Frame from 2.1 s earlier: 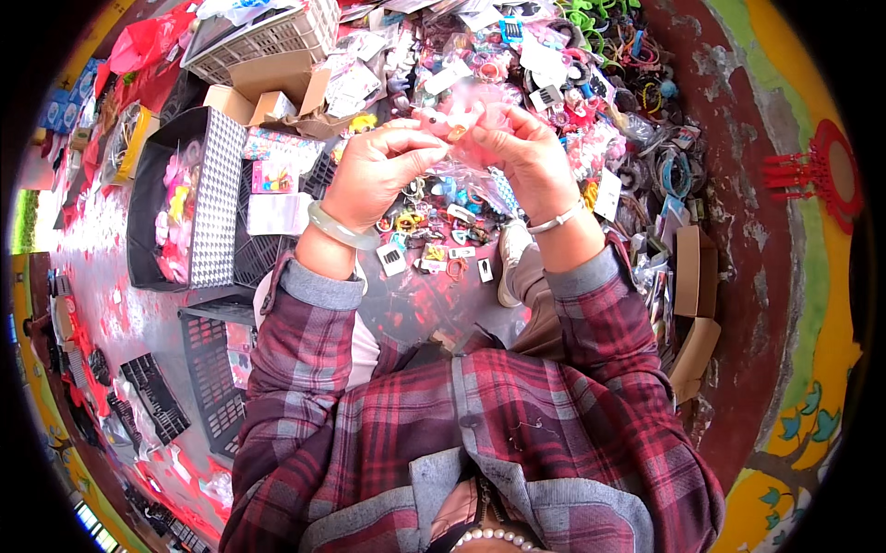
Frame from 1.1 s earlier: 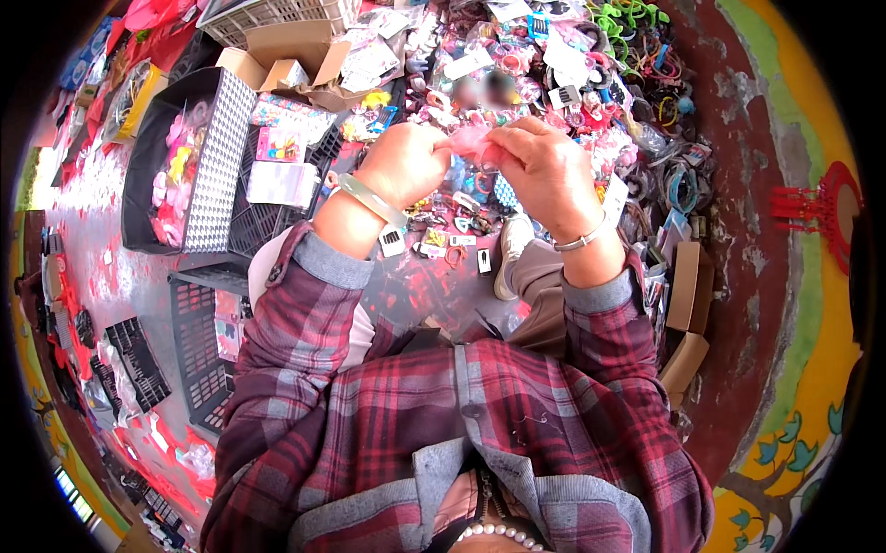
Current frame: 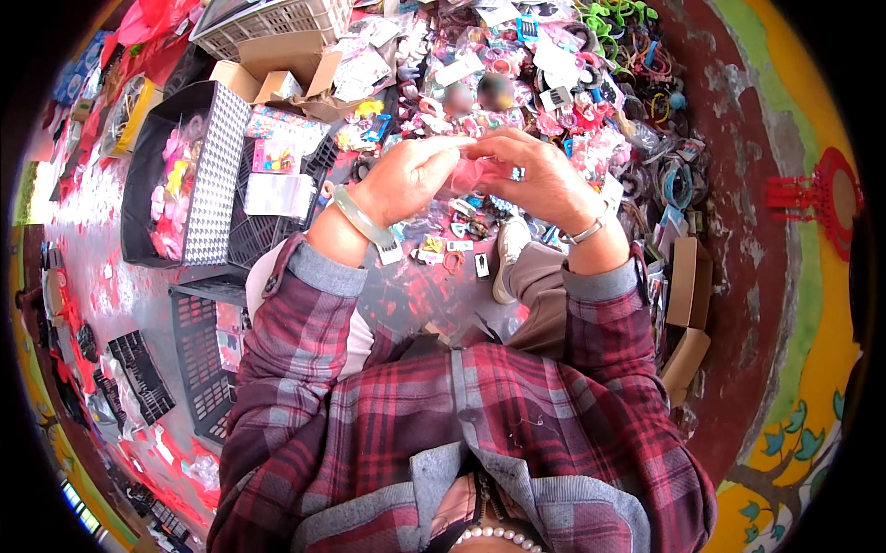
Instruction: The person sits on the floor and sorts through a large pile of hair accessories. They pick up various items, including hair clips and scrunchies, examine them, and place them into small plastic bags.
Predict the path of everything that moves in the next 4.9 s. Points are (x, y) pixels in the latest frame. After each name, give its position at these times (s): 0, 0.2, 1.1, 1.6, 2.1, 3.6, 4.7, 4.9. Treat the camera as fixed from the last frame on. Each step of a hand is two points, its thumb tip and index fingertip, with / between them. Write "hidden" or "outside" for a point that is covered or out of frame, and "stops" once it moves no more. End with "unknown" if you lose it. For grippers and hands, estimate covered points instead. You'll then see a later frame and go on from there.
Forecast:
pink fluffy hair accessory in clear bag: (471, 173) (473, 171) (459, 192) (452, 207) (463, 183) (460, 206) (455, 164) (462, 162)
left hand: (456, 156)/(471, 144) (456, 159)/(471, 148) (457, 155)/(477, 149) (459, 164)/(482, 156) (457, 165)/(480, 134) (467, 163)/(486, 162) (434, 122)/(452, 118) (448, 136)/(458, 131)
right hand: (485, 179)/(478, 156) (499, 170)/(490, 156) (478, 177)/(468, 160) (475, 194)/(465, 180) (486, 157)/(482, 155) (473, 197)/(468, 184) (484, 140)/(475, 140) (487, 136)/(477, 136)

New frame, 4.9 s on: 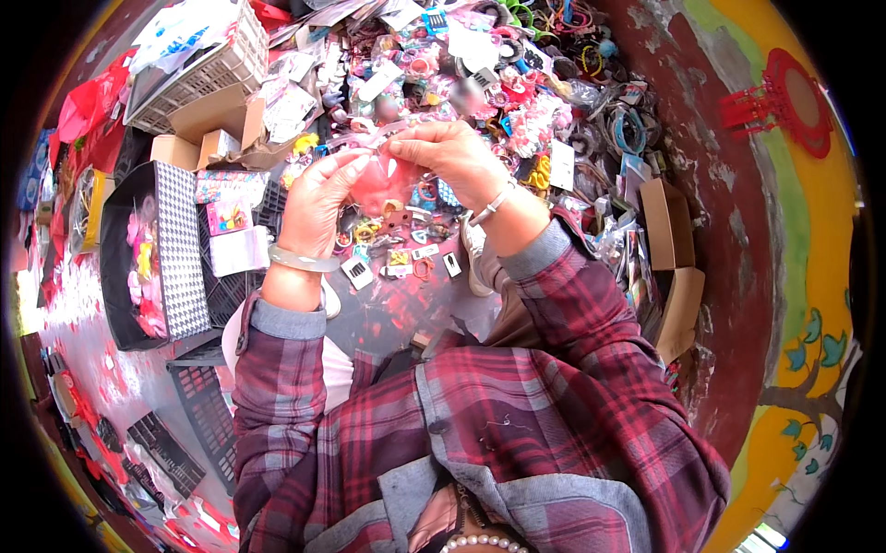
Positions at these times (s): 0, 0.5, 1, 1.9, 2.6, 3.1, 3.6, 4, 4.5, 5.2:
pink fluffy hair accessory in clear bag: (378, 180) (373, 175) (344, 196) (323, 244) (334, 247) (327, 247) (342, 246) (362, 231) (366, 232) (375, 232)
left hand: (355, 160)/(367, 151) (335, 162)/(351, 156) (297, 183)/(313, 170) (271, 240)/(282, 222) (290, 231)/(306, 221) (282, 240)/(298, 232) (294, 224)/(310, 212) (313, 205)/(331, 194) (344, 194)/(361, 186) (377, 207)/(392, 204)
right hand: (394, 147)/(387, 150) (391, 143)/(384, 146) (360, 170)/(354, 166) (349, 233)/(341, 226) (355, 243)/(346, 233) (354, 242)/(344, 234) (365, 229)/(354, 220) (384, 195)/(374, 191) (375, 202)/(362, 190) (382, 203)/(388, 198)

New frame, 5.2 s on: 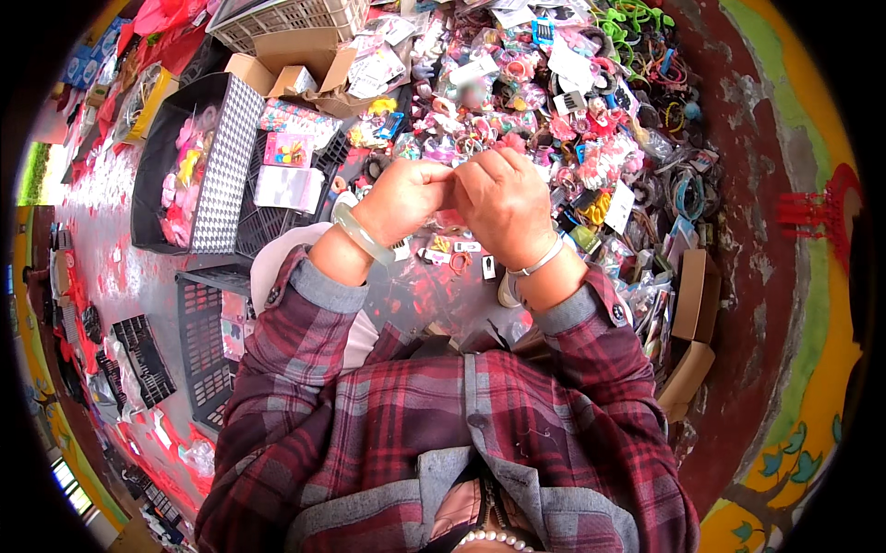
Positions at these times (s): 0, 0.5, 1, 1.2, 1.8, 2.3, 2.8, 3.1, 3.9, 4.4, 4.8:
pink fluffy hair accessory in clear bag: (448, 210) (447, 175) (426, 161) (428, 162) (454, 182) (457, 191) (456, 199) (455, 192) (443, 187) (451, 204) (454, 213)
left hand: (457, 187)/(471, 190) (406, 143)/(424, 142) (382, 134)/(400, 133) (386, 136)/(404, 136) (414, 149)/(432, 150) (412, 150)/(432, 148) (410, 155)/(429, 146) (408, 156)/(423, 152) (418, 161)/(425, 135) (441, 169)/(451, 145) (430, 166)/(442, 158)
right hand: (465, 185)/(474, 183) (601, 113)/(596, 112) (499, 220)/(483, 220) (506, 187)/(508, 197) (482, 172)/(483, 140) (489, 162)/(479, 154) (496, 163)/(484, 153) (501, 163)/(487, 158) (517, 161)/(500, 155) (467, 196)/(473, 188) (470, 201)/(476, 199)

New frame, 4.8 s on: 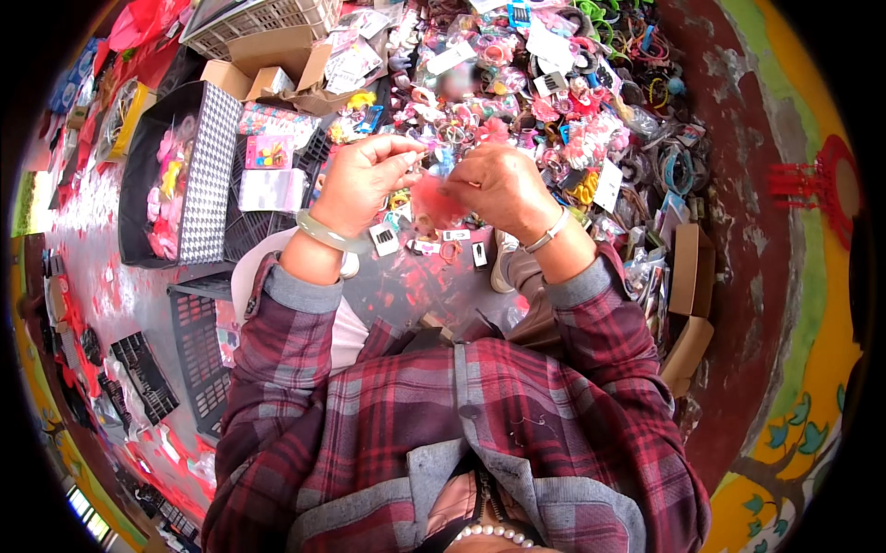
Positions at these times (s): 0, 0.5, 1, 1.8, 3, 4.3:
pink fluffy hair accessory in clear bag: (438, 202) (450, 213) (439, 212) (450, 211) (430, 169) (428, 177)
left hand: (409, 156)/(422, 147) (438, 188)/(440, 160) (429, 187)/(436, 186) (420, 194)/(434, 179) (406, 157)/(413, 159) (403, 151)/(427, 151)
right hand: (452, 189)/(459, 186) (467, 190)/(471, 185) (449, 198)/(451, 189) (478, 182)/(477, 183) (506, 121)/(497, 119) (471, 162)/(461, 158)

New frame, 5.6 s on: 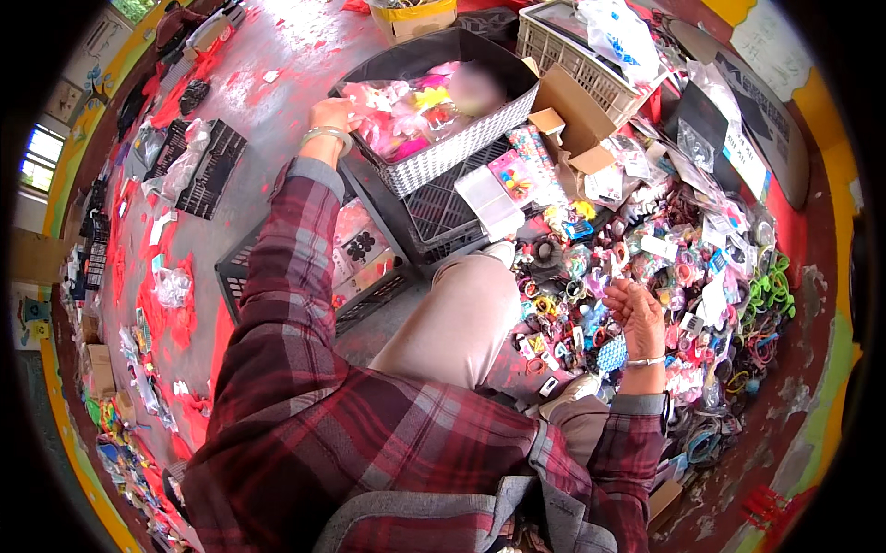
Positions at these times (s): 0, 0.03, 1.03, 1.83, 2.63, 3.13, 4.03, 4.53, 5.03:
pink fluffy hair accessory in clear bag: (368, 115) (369, 116) (399, 120) (404, 121) hidden hidden hidden hidden hidden
left hand: (352, 100)/(353, 99) (349, 102)/(349, 101) (388, 120)/(382, 116) (383, 110)/(379, 107) (541, 229)/(552, 222) (644, 227)/(629, 244) (601, 187)/(610, 202) (617, 200)/(624, 212) (636, 225)/(638, 240)
right hand: (637, 284)/(622, 282) (634, 283)/(620, 281) (617, 294)/(606, 294) (611, 299)/(600, 298) (713, 344)/(699, 362) (669, 334)/(665, 331) (517, 321)/(520, 316) (550, 329)/(546, 330) (563, 343)/(573, 326)

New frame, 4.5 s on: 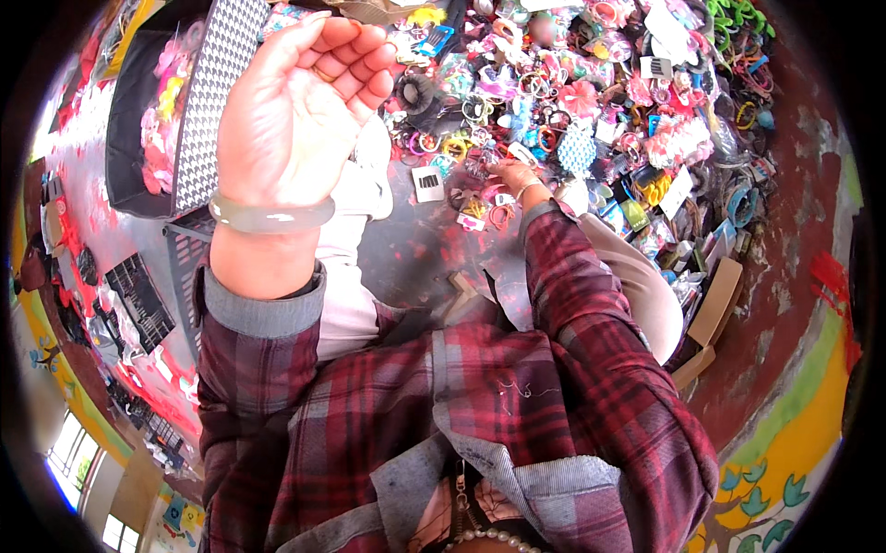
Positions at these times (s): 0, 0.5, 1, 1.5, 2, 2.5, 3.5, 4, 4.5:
light blue hair accessory in clear bag: (519, 118) (519, 118) (519, 119) (480, 129) (522, 127) (529, 109) (607, 99) (551, 43) (563, 65)
pale green ring hair tie: hidden hidden hidden hidden hidden hidden (556, 134) (558, 166) hidden
left hand: (307, 26)/(338, 26) (401, 14)/(435, 32) (414, 28)/(440, 40) (388, 26)/(422, 39) (410, 18)/(443, 38) (453, 24)/(478, 43) (550, 66)/(563, 77) (491, 16)/(504, 27) (487, 40)/(497, 50)
right hand: (486, 164)/(484, 168) (509, 175)/(507, 148) (527, 128)/(536, 119) (485, 131)/(486, 123) (524, 136)/(528, 125) (550, 117)/(550, 96) (624, 113)/(610, 82) (604, 148)/(594, 80) (651, 91)/(630, 80)

